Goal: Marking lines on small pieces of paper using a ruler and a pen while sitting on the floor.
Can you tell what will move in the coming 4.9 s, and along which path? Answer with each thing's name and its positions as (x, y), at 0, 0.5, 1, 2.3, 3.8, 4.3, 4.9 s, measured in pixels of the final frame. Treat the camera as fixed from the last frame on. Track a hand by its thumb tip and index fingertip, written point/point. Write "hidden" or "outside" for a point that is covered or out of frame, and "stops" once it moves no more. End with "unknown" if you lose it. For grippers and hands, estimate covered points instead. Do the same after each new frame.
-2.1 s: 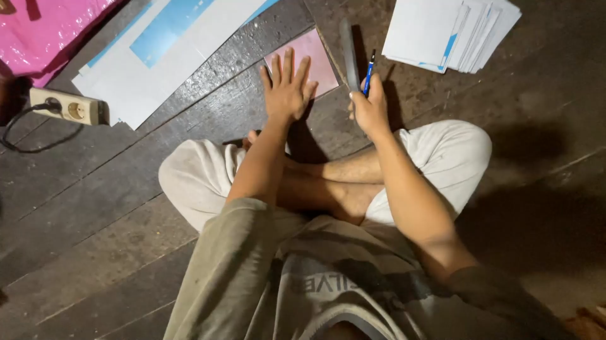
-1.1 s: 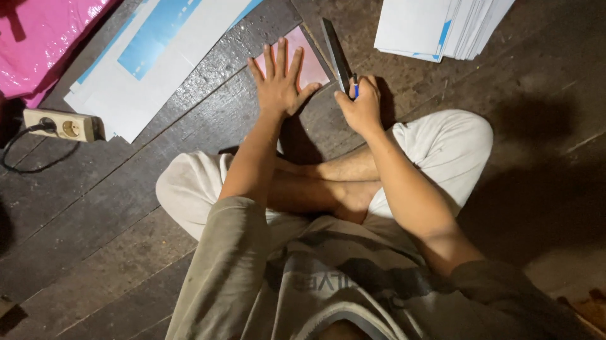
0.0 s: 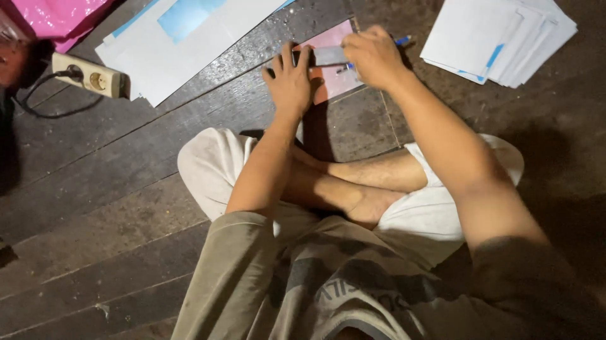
metal ruler: (339, 55) (329, 39) (323, 35) (333, 39) (333, 39) (333, 39) (325, 36)
blue pen: (375, 55) (373, 31) (378, 29) (335, 71) (334, 68) (409, 51) (393, 97)
left hand: (317, 80)/(305, 47) (315, 67)/(297, 41) (301, 43)/(285, 25) (310, 47)/(285, 32) (311, 47)/(285, 32) (311, 50)/(288, 31) (315, 59)/(300, 34)
right hand: (355, 60)/(350, 59) (352, 34)/(346, 26) (352, 19)/(368, 31) (323, 71)/(333, 71) (323, 67)/(332, 70) (402, 46)/(412, 47) (378, 87)/(377, 79)

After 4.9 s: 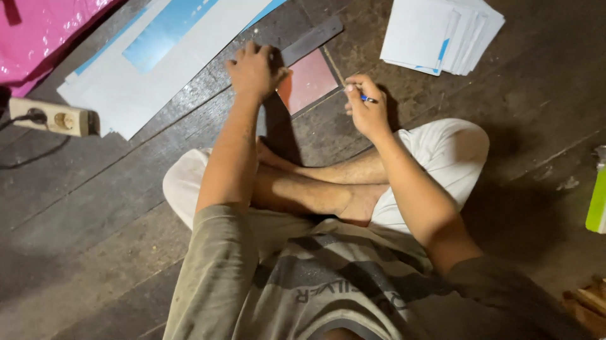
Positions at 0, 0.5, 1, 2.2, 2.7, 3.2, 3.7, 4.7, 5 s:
metal ruler: (295, 50) (323, 94) (359, 67) (360, 68) (356, 66) (350, 65) (315, 74) (310, 53) (299, 46)
blue pen: (365, 97) (368, 97) (395, 67) (385, 82) (383, 84) (380, 76) (346, 63) (325, 30) (309, 33)
pink square paper card: (303, 78) (303, 78) (290, 76) (291, 80) (295, 79) (294, 73) stops
left hand: (289, 71)/(272, 50) (311, 109)/(309, 84) (293, 113)/(301, 70) (330, 103)/(314, 66) (325, 84)/(299, 60) (314, 77)/(285, 54) (305, 83)/(266, 67) (298, 88)/(263, 63) (300, 84)/(256, 65)
right hand: (350, 89)/(347, 82) (351, 110)/(341, 76) (367, 84)/(375, 66) (356, 87)/(369, 72) (356, 87)/(368, 73) (350, 87)/(362, 69) (324, 90)/(323, 64) (322, 58)/(306, 35) (307, 52)/(293, 38)

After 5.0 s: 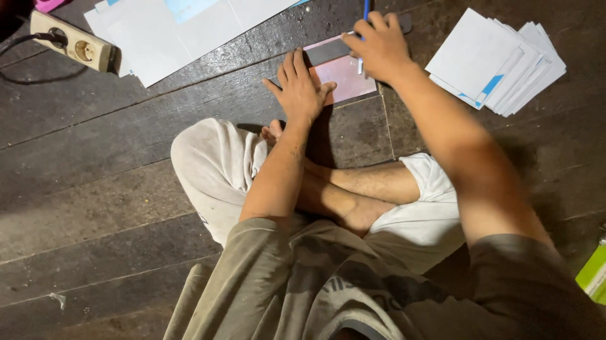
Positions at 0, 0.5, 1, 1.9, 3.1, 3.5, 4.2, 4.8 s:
metal ruler: (348, 44) (340, 42) (344, 43) (345, 43) (373, 90) (376, 84) (394, 77) (389, 72)
blue pen: (364, 34) (356, 35) (391, 43) (350, 66) (377, 124) (382, 89) (412, 85) (407, 79)
pink square paper card: (340, 68) (340, 68) (340, 68) (340, 68) (340, 68) (346, 77) (334, 81) (346, 91)
left hand: (336, 83)/(298, 51) (319, 56)/(304, 52) (318, 54)/(302, 41) (320, 52)/(301, 43) (347, 116)/(351, 104) (340, 94)/(336, 55) (321, 86)/(308, 89) (355, 115)/(329, 73)
right hand: (354, 53)/(346, 35) (345, 47)/(340, 36) (380, 46)/(375, 33) (340, 66)/(345, 64) (367, 95)/(369, 103) (361, 103)/(384, 96) (390, 96)/(403, 90) (387, 90)/(400, 84)

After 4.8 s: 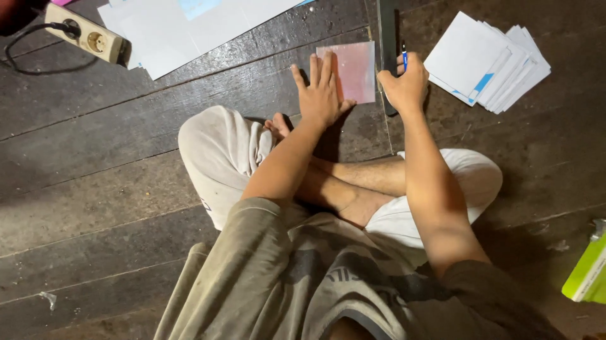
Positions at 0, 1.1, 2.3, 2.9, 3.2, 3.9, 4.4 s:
metal ruler: (388, 55) (366, 43) (354, 53) (342, 40) (323, 32) (332, 29) (338, 29)
blue pen: (405, 61) (378, 59) (369, 75) (385, 51) (368, 41) (368, 40) (369, 35)
pink square paper card: (346, 74) (339, 66) (343, 63) stops
left hand: (354, 100)/(330, 57) (347, 79)/(312, 46) (347, 82)/(331, 43) (347, 80)/(334, 57) (345, 80)/(333, 61) (343, 80)/(331, 53) (313, 42)/(307, 32)
right hand: (386, 73)/(398, 67) (369, 70)/(379, 52) (364, 84)/(371, 66) (364, 56)/(356, 35) (346, 45)/(337, 31) (346, 45)/(337, 27) (342, 42)/(336, 22)

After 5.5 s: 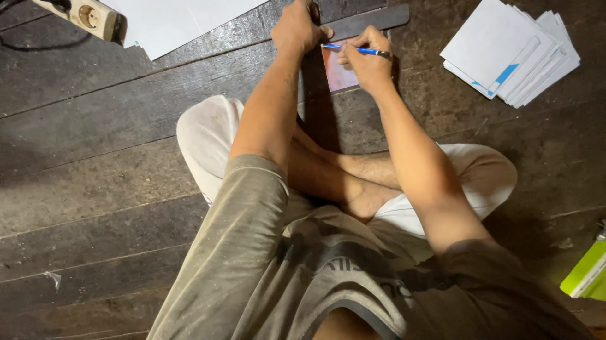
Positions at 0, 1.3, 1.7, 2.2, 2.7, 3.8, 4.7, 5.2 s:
metal ruler: (348, 26) (409, 100) (409, 100) (409, 100) (413, 97) (306, 73) (303, 62) (303, 63)
blue pen: (357, 50) (493, 55) (542, 90) (541, 95) (560, 108) (393, 95) (378, 81) (383, 76)
pink square paper card: (354, 57) (355, 49) (357, 57) (446, 16) hidden hidden hidden hidden
pink square paper card: (483, 43) (483, 43) (493, 67) (502, 70) (550, 62) (353, 70) (345, 67) (345, 67)
left hand: (328, 35)/(313, 25) (358, 71)/(341, 23) (322, 54)/(315, 6) (387, 2)/outside (383, 104)/(393, 74) (313, 42)/(305, 23) (325, 70)/(301, 47) (328, 71)/(307, 47)
right hand: (348, 48)/(358, 48) (489, 57)/(502, 37) (500, 97)/(536, 89) (499, 101)/(536, 92) (549, 83)/(562, 81) (352, 93)/(370, 65) (334, 73)/(367, 49) (339, 66)/(368, 45)

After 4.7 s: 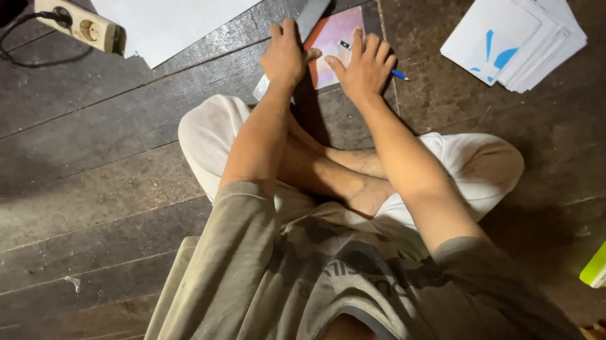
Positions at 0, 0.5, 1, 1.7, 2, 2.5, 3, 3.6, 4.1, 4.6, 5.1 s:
metal ruler: (292, 45) (293, 47) (326, 67) (298, 88) stops
blue pen: (374, 61) (379, 56) (421, 79) (416, 87) (414, 80) (410, 68) (408, 58) (411, 53) (408, 51) (412, 46) (408, 24)
pink square paper card: (336, 48) (336, 48) (374, 65) (377, 70) (409, 64) (375, 54) (372, 47) (373, 42) stops
left hand: (319, 53)/(291, 30) (322, 53)/(297, 30) (333, 34)/(327, 4) (329, 0)/outside (328, 62)/(323, 42) (344, 55)/(337, 54) (337, 61)/(336, 60) (339, 61)/(339, 63) (335, 54)/(336, 47) (337, 61)/(339, 63) (334, 35)/(334, 45)
right hand: (327, 56)/(360, 27) (333, 48)/(361, 23) (375, 68)/(407, 47) (377, 84)/(412, 63) (416, 74)/(445, 54) (389, 56)/(395, 41) (386, 48)/(405, 27) (389, 44)/(394, 24) (387, 41)/(396, 16) (387, 41)/(393, 26) (386, 38)/(394, 9)

